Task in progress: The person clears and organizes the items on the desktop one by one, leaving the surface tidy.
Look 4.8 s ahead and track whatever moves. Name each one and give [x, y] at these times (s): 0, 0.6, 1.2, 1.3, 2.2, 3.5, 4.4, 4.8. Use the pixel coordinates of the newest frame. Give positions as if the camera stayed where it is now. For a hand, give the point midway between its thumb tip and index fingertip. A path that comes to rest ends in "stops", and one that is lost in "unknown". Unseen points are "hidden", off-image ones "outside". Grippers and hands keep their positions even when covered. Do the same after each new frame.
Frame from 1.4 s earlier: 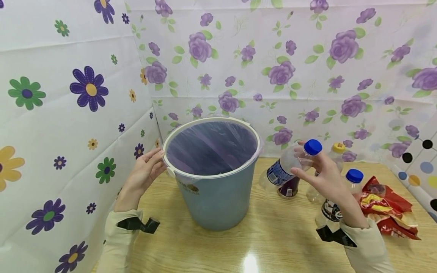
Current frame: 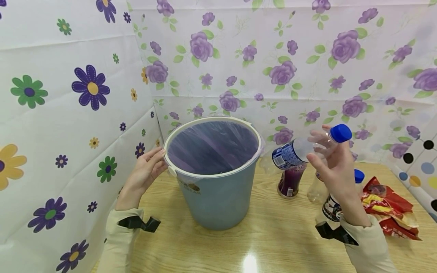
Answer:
clear bottle with blue cap and blue label: [302, 150] [307, 141] [312, 132] [313, 129] [318, 119] [287, 123] [257, 140] [185, 170]
right hand: [310, 138] [318, 130] [323, 119] [324, 117] [333, 107] [302, 116] [269, 127] [265, 128]

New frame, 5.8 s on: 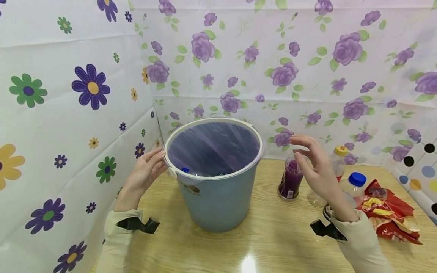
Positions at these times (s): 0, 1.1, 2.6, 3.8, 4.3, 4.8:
clear bottle with blue cap and dark Pepsi label: [348, 196] [348, 196] [348, 196] [340, 200] [340, 193] [340, 192]
right hand: [289, 146] [359, 143] [332, 174] [328, 185] [327, 180] [328, 179]

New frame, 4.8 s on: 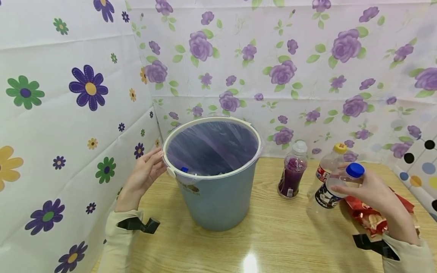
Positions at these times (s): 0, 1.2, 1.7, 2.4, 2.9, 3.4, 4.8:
clear bottle with blue cap and dark Pepsi label: [333, 190] [330, 187] [328, 183] [329, 167] [332, 156] [337, 144] [256, 138]
right hand: [328, 177] [329, 175] [327, 170] [337, 153] [347, 141] [356, 131] [275, 123]

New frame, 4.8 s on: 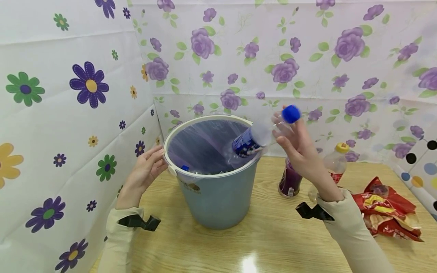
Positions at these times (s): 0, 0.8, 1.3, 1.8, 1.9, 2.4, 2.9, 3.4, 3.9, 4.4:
purple bottle with white cap: [291, 179] [291, 179] [291, 179] [291, 179] [291, 179] [294, 170] [293, 165] [296, 154] [299, 146] [303, 137]
right hand: [277, 122] [294, 138] [300, 141] [297, 149] [296, 151] [292, 157] [295, 152] [299, 143] [304, 139] [309, 131]

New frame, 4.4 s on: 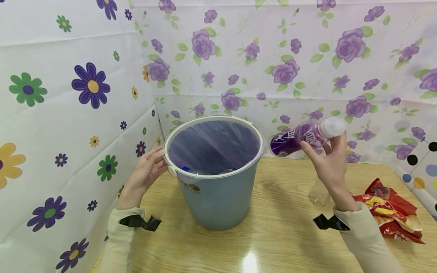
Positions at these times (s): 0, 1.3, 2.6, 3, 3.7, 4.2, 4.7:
purple bottle with white cap: [302, 138] [306, 113] [264, 134] [254, 139] [224, 159] stops
right hand: [310, 131] [317, 111] [273, 130] [264, 136] [275, 147] [286, 153] [301, 149]

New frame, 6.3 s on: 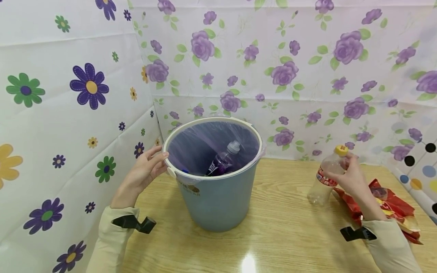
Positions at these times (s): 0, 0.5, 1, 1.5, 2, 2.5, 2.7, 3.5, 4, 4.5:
clear bottle with yellow cap and red label: [327, 175] [327, 175] [328, 171] [327, 168] [326, 169] [328, 167] [330, 164] hidden hidden hidden
right hand: [327, 160] [323, 162] [323, 157] [320, 155] [320, 153] [322, 151] [324, 150] [334, 140] [341, 136] [349, 133]

